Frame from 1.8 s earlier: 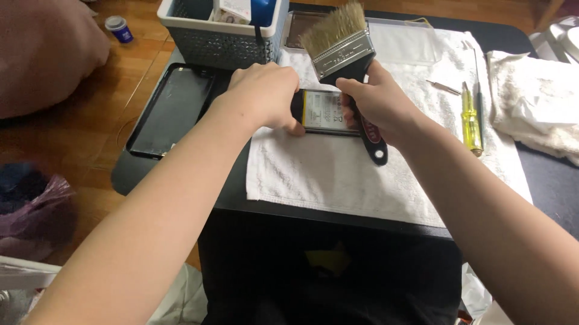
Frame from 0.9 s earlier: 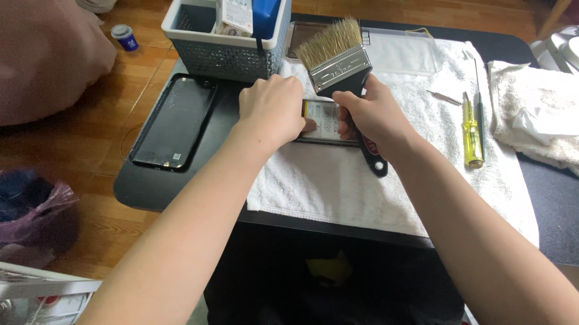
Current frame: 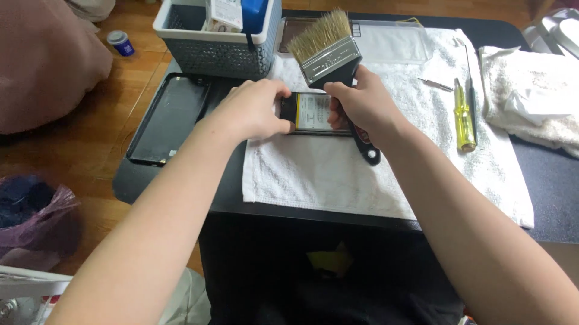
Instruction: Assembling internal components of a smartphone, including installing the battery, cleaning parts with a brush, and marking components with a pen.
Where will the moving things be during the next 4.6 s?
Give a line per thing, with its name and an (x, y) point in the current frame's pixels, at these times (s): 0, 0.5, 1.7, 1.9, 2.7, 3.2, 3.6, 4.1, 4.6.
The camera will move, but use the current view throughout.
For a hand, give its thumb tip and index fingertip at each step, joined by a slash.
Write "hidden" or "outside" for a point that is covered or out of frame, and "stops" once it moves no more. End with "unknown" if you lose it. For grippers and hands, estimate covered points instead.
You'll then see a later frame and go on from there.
wide paintbrush with black handle: (336, 78) (338, 75) (336, 77) (337, 77) (345, 73) (342, 73) (341, 79) (334, 98) (332, 98)
left hand: (290, 127)/(291, 93) (287, 127)/(292, 92) (298, 129)/(297, 93) (298, 130)/(297, 95) (296, 123)/(301, 102) (295, 109)/(287, 110) (304, 106)/(302, 88) (305, 107)/(299, 107) (298, 98)/(295, 95)
right hand: (331, 84)/(336, 84) (332, 85)/(335, 84) (331, 87)/(336, 87) (332, 86)/(336, 87) (338, 84)/(339, 90) (338, 82)/(337, 85) (337, 92)/(355, 71) (324, 111)/(358, 59) (327, 109)/(354, 63)

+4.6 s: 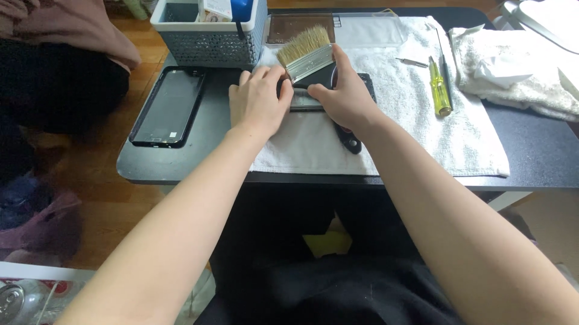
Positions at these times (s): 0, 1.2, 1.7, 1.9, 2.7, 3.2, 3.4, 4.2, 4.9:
left hand: (288, 81)/(284, 80) (292, 76)/(282, 66) (288, 72)/(282, 59) (286, 72)/(279, 63) (286, 70)/(279, 72) (289, 71)/(280, 64) (286, 72)/(279, 61) (285, 75)/(278, 63) (285, 72)/(276, 71)

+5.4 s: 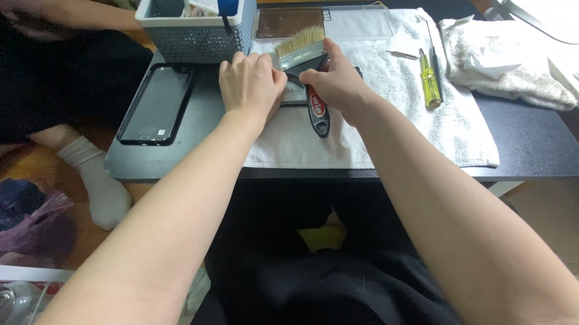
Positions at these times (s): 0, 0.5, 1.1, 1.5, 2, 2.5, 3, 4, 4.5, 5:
wide paintbrush with black handle: (307, 68) (306, 68) (306, 68) (306, 70) (300, 73) (299, 72) (307, 55) (320, 62) stops
left hand: (273, 69)/(265, 73) (274, 70)/(263, 61) (272, 72)/(266, 66) (280, 71)/(272, 78) (274, 71)/(270, 76) (271, 77)/(271, 77) (272, 77)/(271, 75) (267, 87)/(272, 74) (261, 100)/(269, 75) (254, 97)/(259, 63)
right hand: (304, 73)/(326, 39) (303, 72)/(326, 39) (305, 71)/(325, 38) (303, 73)/(323, 38) (323, 79)/(297, 57) (311, 87)/(300, 56) (296, 59)/(306, 49) (305, 60)/(311, 53) (306, 58)/(311, 52) (309, 57)/(311, 54)

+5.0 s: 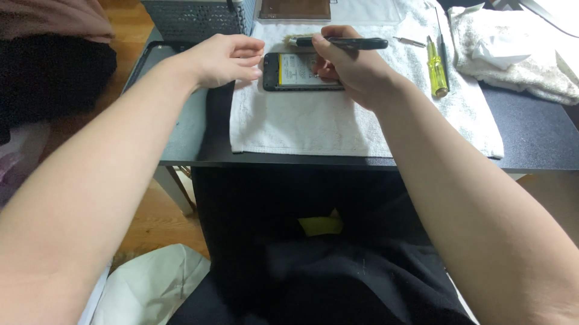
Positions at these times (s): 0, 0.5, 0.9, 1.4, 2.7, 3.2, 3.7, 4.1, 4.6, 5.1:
left hand: (257, 79)/(262, 44) (276, 80)/(272, 56) (276, 75)/(273, 58) (282, 79)/(268, 64) (280, 82)/(266, 76) (280, 80)/(275, 48) (283, 84)/(268, 72) (283, 86)/(272, 74) (281, 83)/(273, 60) (281, 82)/(271, 76)

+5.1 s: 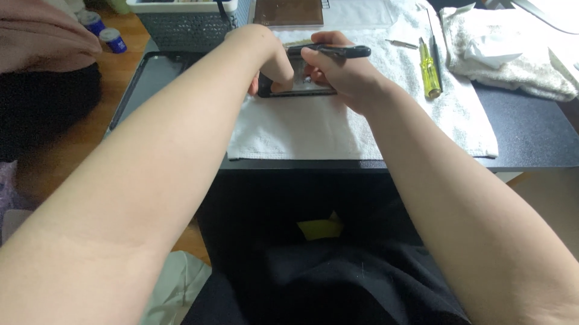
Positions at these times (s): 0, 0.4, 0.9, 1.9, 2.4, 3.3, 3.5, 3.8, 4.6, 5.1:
left hand: (274, 88)/(266, 82) (276, 86)/(265, 77) (274, 85)/(270, 54) (269, 78)/(266, 78) (257, 85)/(261, 60) (271, 97)/(266, 61) (271, 97)/(267, 62) (271, 97)/(269, 61) (272, 97)/(261, 59) (272, 97)/(263, 61)

